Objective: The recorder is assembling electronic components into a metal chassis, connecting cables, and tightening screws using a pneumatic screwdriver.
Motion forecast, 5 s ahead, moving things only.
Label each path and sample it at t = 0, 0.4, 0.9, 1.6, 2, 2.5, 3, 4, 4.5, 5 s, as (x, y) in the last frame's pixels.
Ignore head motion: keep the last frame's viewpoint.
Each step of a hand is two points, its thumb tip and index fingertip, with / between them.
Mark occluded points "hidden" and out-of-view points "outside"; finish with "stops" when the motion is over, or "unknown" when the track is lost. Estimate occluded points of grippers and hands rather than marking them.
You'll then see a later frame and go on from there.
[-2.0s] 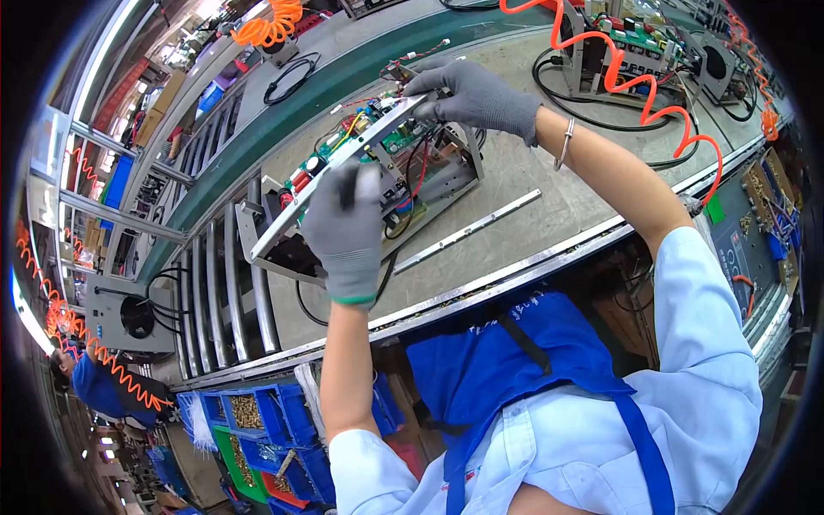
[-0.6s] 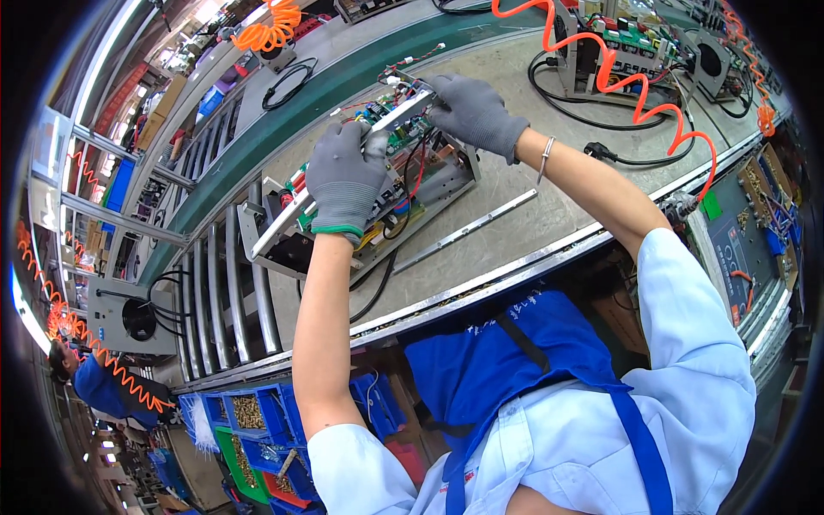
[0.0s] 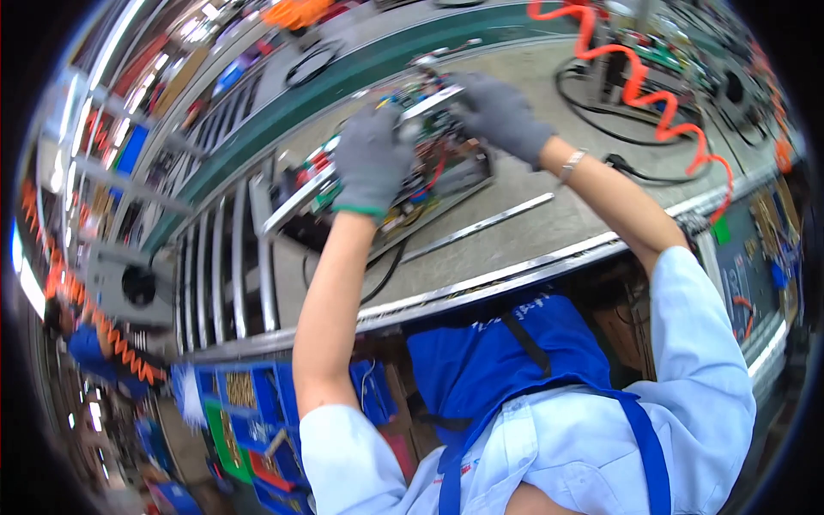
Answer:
brass standoff: hidden hidden hidden hidden (253, 338) (272, 287) (306, 212) hidden hidden (317, 208)
left hand: (412, 126)/(398, 119) (399, 135)/(380, 119) (231, 393)/(217, 382) (227, 385)/(231, 382) (232, 331)/(248, 326) (336, 250)/(368, 249) (251, 259)/(290, 241) (353, 126)/(351, 113) (336, 164)/(337, 140) (327, 179)/(333, 169)
right hand: (457, 108)/(451, 80) (447, 144)/(435, 87) (447, 216)/(426, 187) (364, 268)/(337, 249) (329, 299)/(299, 288) (350, 253)/(346, 242) (315, 217)/(305, 209) (328, 113)/(326, 92) (333, 107)/(335, 89) (333, 213)/(319, 204)

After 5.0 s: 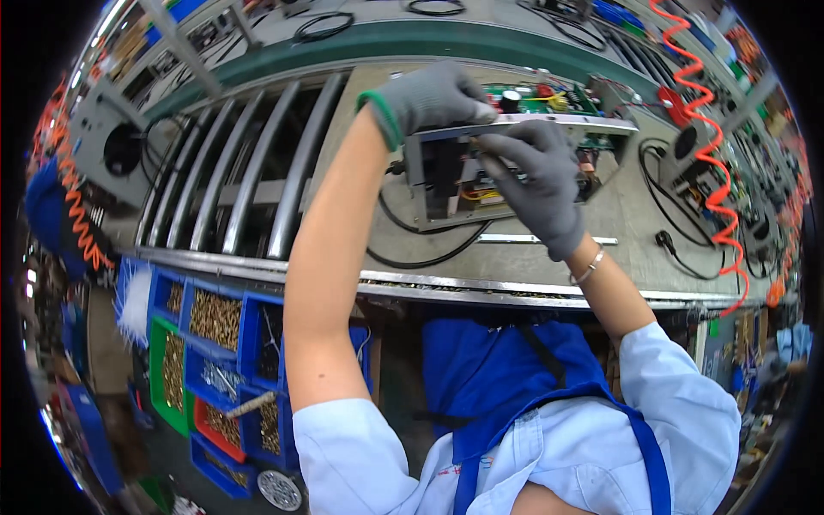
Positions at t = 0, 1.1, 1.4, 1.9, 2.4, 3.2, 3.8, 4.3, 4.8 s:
pneumatic screwdriver: (682, 317) (682, 317) (682, 317) (682, 317) (682, 317) (682, 317) (668, 319) (672, 317) (655, 286)
long silver metal rail with holes: (528, 120) (600, 122) (600, 122) (565, 122) (546, 116) (538, 114) (523, 117) stops
brass standoff: hidden (459, 88) (518, 114) (583, 153) hidden hidden hidden hidden hidden
left hand: (493, 124)/(485, 117) (396, 27)/(463, 34) (521, 149)/(552, 139) (580, 147)/(573, 105) (568, 128)/(564, 113) (577, 129)/(563, 113) (584, 178)/(572, 143) (616, 307)/(621, 280) (629, 299)/(631, 266)
right hand: (488, 161)/(486, 144) (503, 136)/(511, 96) (558, 209)/(561, 189) (596, 159)/(587, 147) (576, 142)/(582, 121) (573, 130)/(581, 109) (678, 320)/(692, 321) (683, 317)/(687, 318) (646, 298)/(649, 255)

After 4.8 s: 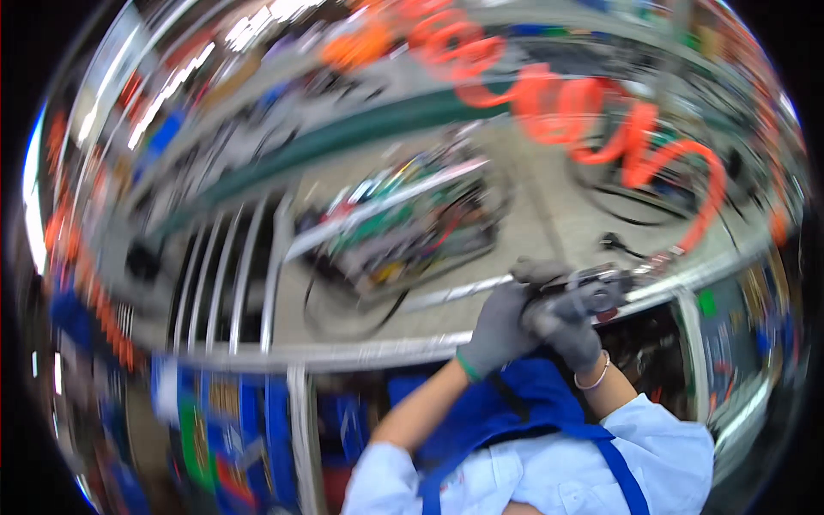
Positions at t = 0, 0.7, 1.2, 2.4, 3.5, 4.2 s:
pneumatic screwdriver: (586, 299) (517, 250) (520, 243) (521, 256) (465, 230) (491, 215)
left hand: (551, 322)/(545, 289) (217, 483)/(211, 479) (252, 508)/(246, 506) (270, 408)/(270, 395) (333, 331)/(344, 317) (346, 288)/(362, 281)
right hand: (537, 322)/(533, 278) (480, 269)/(475, 252) (479, 266)/(474, 250) (482, 275)/(477, 255) (410, 264)/(406, 213) (432, 238)/(426, 170)

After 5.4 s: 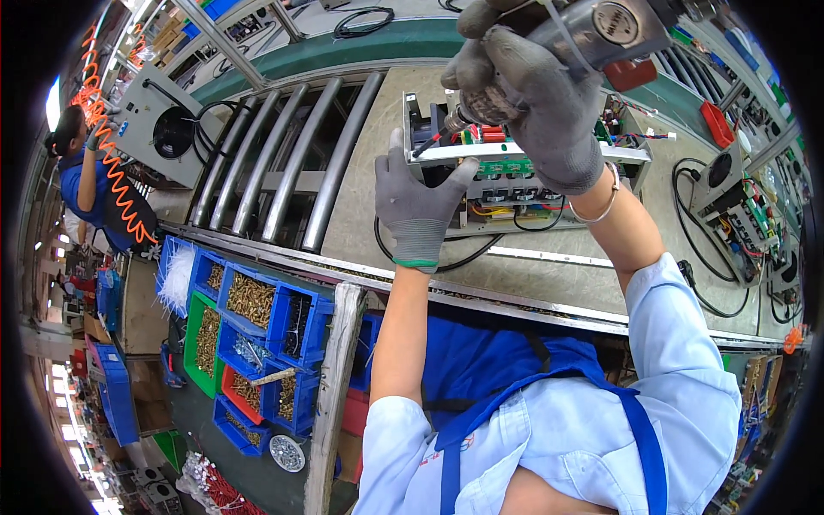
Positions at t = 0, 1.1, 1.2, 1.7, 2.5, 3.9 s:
pneumatic screwdriver: (573, 45) (358, 11) outside outside (785, 306) (762, 308)
long silver metal rail with holes: (530, 151) (518, 144) (516, 151) (517, 140) (530, 146) (530, 146)
left hand: (478, 168)/(395, 133) (469, 165)/(404, 132) (470, 171)/(400, 136) (461, 163)/(390, 132) (592, 228)/(598, 236) (653, 218)/(655, 233)
right hand: (508, 38)/(468, 22) (312, 11)/(317, 19) (318, 28)/(327, 27) (304, 24)/(322, 33) (777, 288)/(784, 242) (769, 315)/(783, 280)

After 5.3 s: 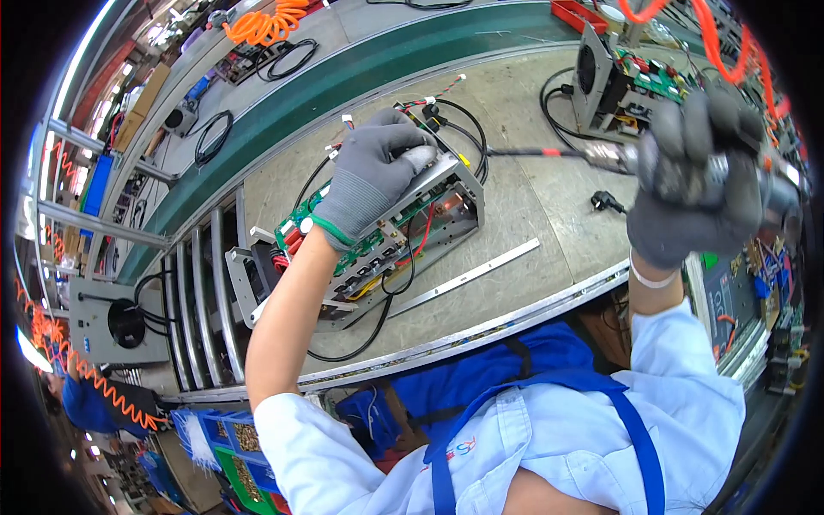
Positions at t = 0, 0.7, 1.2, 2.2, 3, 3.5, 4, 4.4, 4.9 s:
pneumatic screwdriver: (715, 180) (388, 35) (389, 58) (395, 47) (405, 50) (395, 33) (463, 355) (475, 352) (491, 344)
long silver metal rail with holes: (358, 230) (353, 233) (354, 234) (353, 231) (353, 226) (328, 218) stops
left hand: (430, 156)/(430, 150) (436, 155)/(440, 143) (434, 150)/(437, 142) (450, 178)/(438, 162) (450, 176)/(437, 148) (361, 112)/(343, 73) (420, 350)/(415, 334) (265, 469)/(255, 464) (269, 468)/(267, 466)
right hand: (745, 174)/(721, 115) outside (314, 19)/(342, 22) (332, 9)/(355, 10) (340, 5)/(356, 10) outside (449, 328)/(434, 342) (492, 332)/(434, 347) (519, 344)/(450, 322)

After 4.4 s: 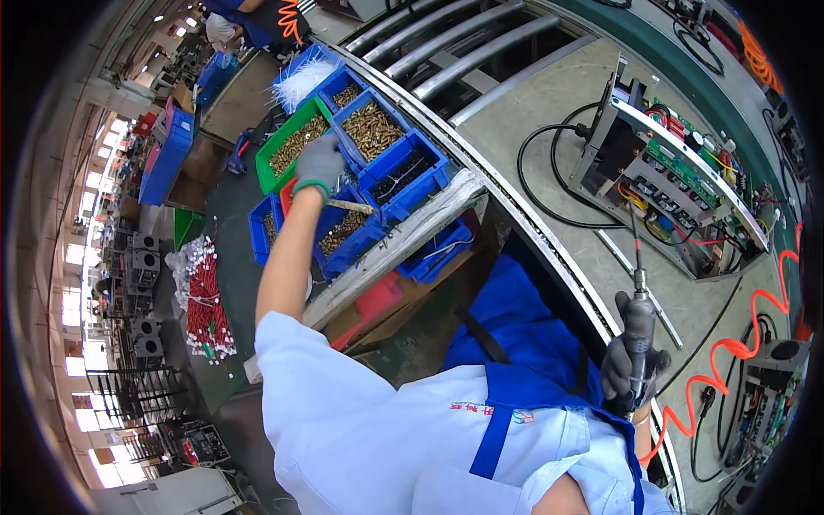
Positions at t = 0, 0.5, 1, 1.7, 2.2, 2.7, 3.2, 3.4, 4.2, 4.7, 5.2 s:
pneumatic screwdriver: (637, 341) (665, 354) (685, 358) (686, 354) (691, 350) (690, 348) (693, 349) (690, 347) (687, 357) (684, 348) (680, 344)
left hand: (340, 155)/(338, 143) (327, 161)/(327, 158) (310, 149)/(311, 148) (337, 164)/(337, 163) (335, 176)/(335, 177) (331, 148)/(327, 154) (359, 138)/(354, 143) (343, 174)/(336, 172) (348, 84)/(363, 73) (723, 176)/(729, 176) (716, 186)/(721, 186)
right hand: (672, 350)/(616, 299) (686, 379)/(657, 308) (689, 374)/(685, 315) (705, 355)/(693, 313) (709, 354)/(699, 309) (708, 354)/(699, 309) (709, 356)/(700, 312) (708, 355)/(698, 308) (691, 363)/(691, 312) (695, 354)/(683, 303) (693, 343)/(671, 320)

